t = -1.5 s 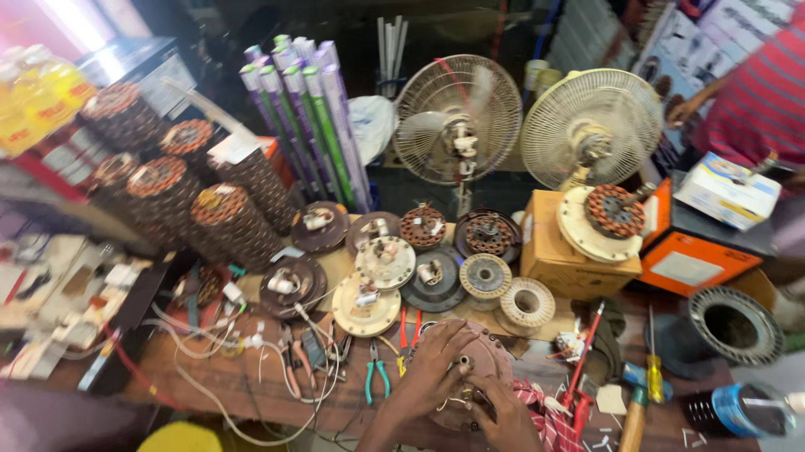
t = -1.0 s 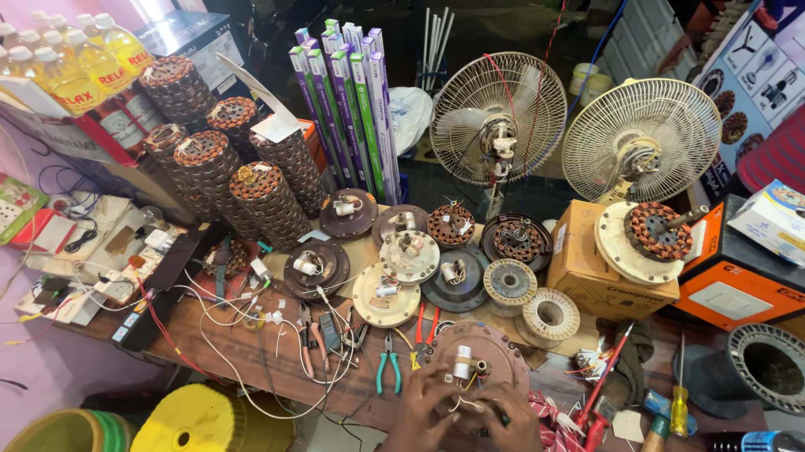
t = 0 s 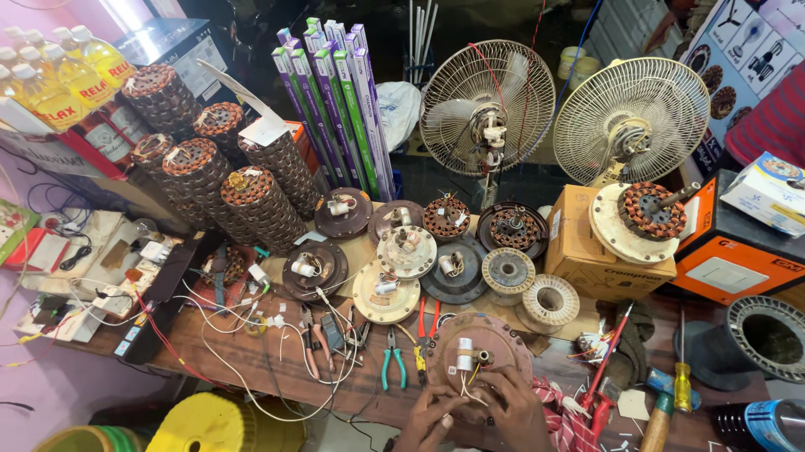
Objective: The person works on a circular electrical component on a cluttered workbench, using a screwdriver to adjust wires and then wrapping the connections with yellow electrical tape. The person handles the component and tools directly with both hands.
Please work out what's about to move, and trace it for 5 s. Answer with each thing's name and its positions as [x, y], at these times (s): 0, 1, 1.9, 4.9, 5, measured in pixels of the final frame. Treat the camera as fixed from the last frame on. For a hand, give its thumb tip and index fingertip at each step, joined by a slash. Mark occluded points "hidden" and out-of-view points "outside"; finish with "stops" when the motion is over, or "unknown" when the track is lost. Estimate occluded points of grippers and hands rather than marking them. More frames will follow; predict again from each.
round reddish-brown fan motor with capacitor and wires: [478, 364] [486, 366] [484, 364] [483, 343] [483, 343]
small green-handled screwdriver: [498, 399] [523, 385] hidden hidden hidden
left hand: [450, 418]/[463, 399] [460, 397]/[472, 385] [484, 386]/[484, 375] [159, 62]/[115, 26] [135, 85]/[92, 55]
right hand: [483, 393]/[484, 375] [500, 369]/[502, 360] [503, 359]/[507, 360] [503, 331]/[502, 327] [499, 336]/[499, 332]

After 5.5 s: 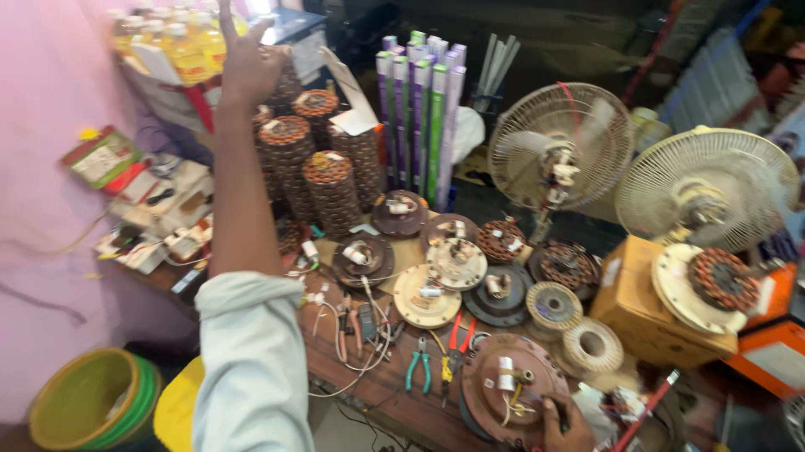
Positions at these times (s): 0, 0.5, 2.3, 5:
small green-handled screwdriver: [561, 416] [555, 423] [568, 413] [543, 415]
left hand: [293, 39]/[277, 9] [461, 371]/[497, 356] unknown
right hand: [548, 391]/[548, 386] [544, 406]/[545, 404] [550, 386]/[551, 384] [533, 409]/[533, 409]

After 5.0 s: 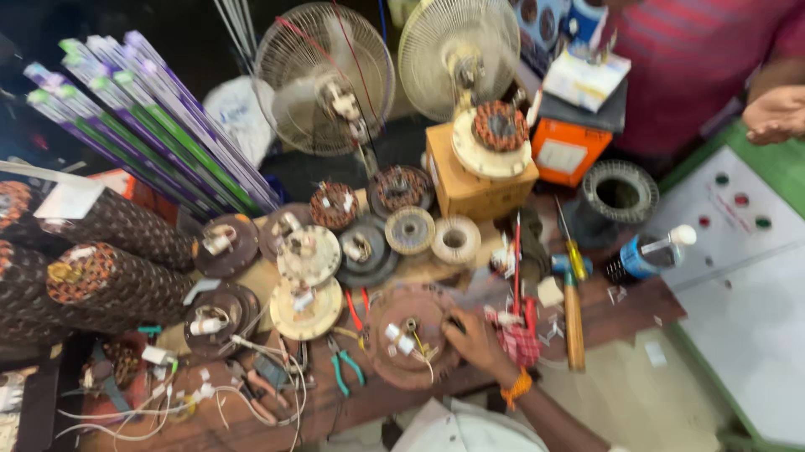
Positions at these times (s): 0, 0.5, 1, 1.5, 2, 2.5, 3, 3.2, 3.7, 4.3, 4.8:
small green-handled screwdriver: [457, 325] [494, 362] [545, 359] [576, 341] [567, 335] [521, 320] [568, 315] [586, 313] [581, 313] [569, 356] [612, 343]
red checked cloth: [516, 339] [516, 339] [516, 339] [516, 339] [516, 339] [490, 316] [575, 212] [542, 238] stops
right hand: [447, 327]/[448, 326] [486, 337]/[482, 344] [527, 350]/[524, 351] [558, 335]/[557, 333] [550, 331]/[551, 329] [507, 312]/[508, 304] [611, 245]/[626, 240] [569, 281]/[572, 281] [565, 287]/[567, 285] [565, 323]/[566, 321] [594, 333]/[592, 333]

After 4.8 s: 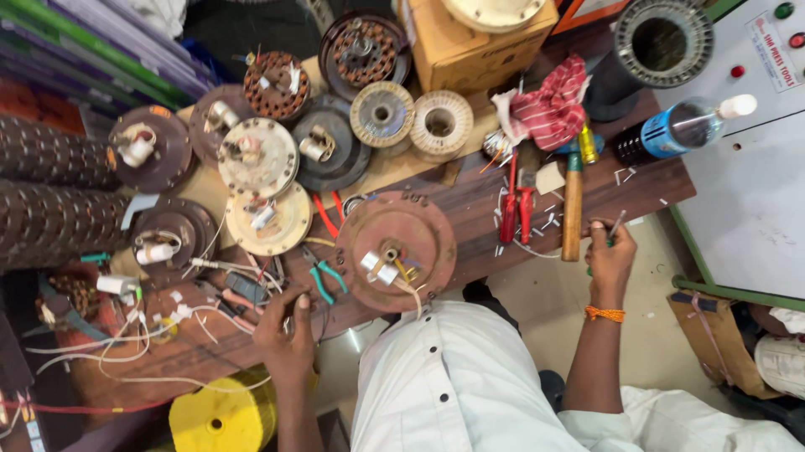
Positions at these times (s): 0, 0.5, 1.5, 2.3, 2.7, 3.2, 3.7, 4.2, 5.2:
round reddish-brown fan motor with capacitor and wires: [395, 250] [395, 250] [407, 244] stops
small green-handled screwdriver: [611, 235] [585, 233] [523, 228] [443, 275] [453, 266] [462, 267] [459, 264] [456, 260] [475, 261]
red checked cloth: [548, 107] [556, 96] [572, 112] stops
left hand: [303, 298]/[302, 290] [341, 309]/[336, 302] [425, 298]/[421, 277] [397, 303]/[406, 299] [400, 305]/[407, 300] [395, 285]/[389, 274] [418, 277]/[413, 266] [424, 280]/[418, 264] [399, 265]/[393, 248]
right hand: [593, 224]/[590, 223] [546, 122]/[563, 96] [502, 226]/[494, 221] [414, 283]/[420, 267] [430, 264]/[431, 253] [435, 257]/[436, 250] [434, 266]/[429, 257] [438, 265]/[437, 256] [442, 273]/[440, 247]

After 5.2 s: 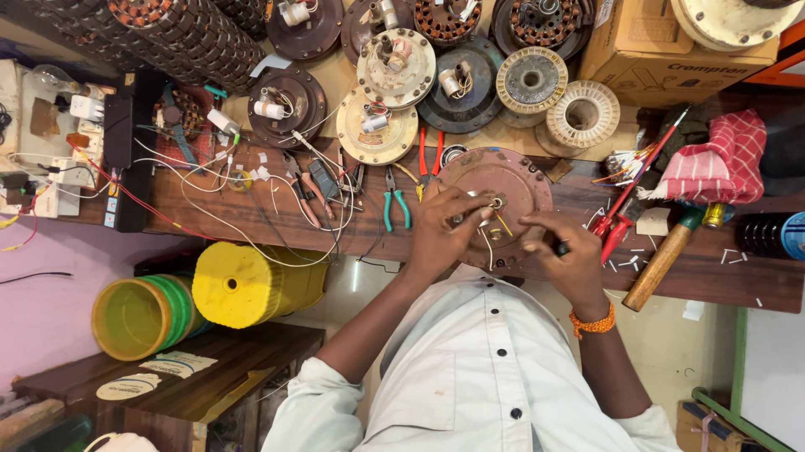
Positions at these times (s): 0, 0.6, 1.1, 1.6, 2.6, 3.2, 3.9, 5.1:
small green-handled screwdriver: [557, 246] [554, 222] [541, 243] [540, 240] [548, 241] [532, 258] [536, 253] hidden
left hand: [487, 215]/[490, 197] [476, 229]/[476, 220] [501, 233]/[503, 216] [504, 232]/[508, 220] [490, 227]/[504, 212] [497, 240]/[505, 221] [495, 237]/[505, 219] [488, 225]/[501, 211]
right hand: [520, 242]/[529, 219] [533, 212]/[540, 208] [523, 227]/[528, 220] [519, 226]/[526, 219] [516, 234]/[527, 213] [527, 226]/[517, 233] [530, 219]/[519, 236] [516, 218]/[508, 224]

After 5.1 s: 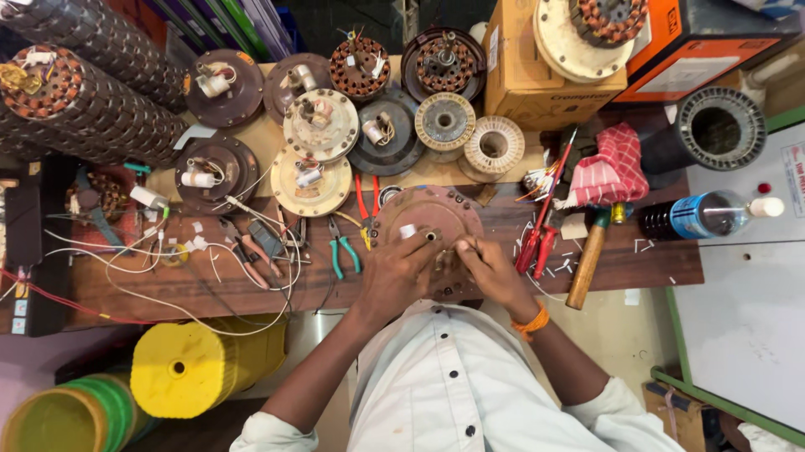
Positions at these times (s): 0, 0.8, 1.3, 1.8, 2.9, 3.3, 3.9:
left hand: [431, 257]/[440, 242] [449, 265]/[453, 241] [445, 261]/[446, 244] [453, 257]/[450, 242] [442, 256]/[434, 230] [434, 264]/[432, 250] [437, 280]/[431, 233]
right hand: [456, 245]/[450, 252] [466, 242]/[470, 245] [460, 248]/[463, 241] [464, 243]/[468, 239] [469, 245]/[463, 232] [449, 263]/[445, 248] [455, 257]/[453, 249]

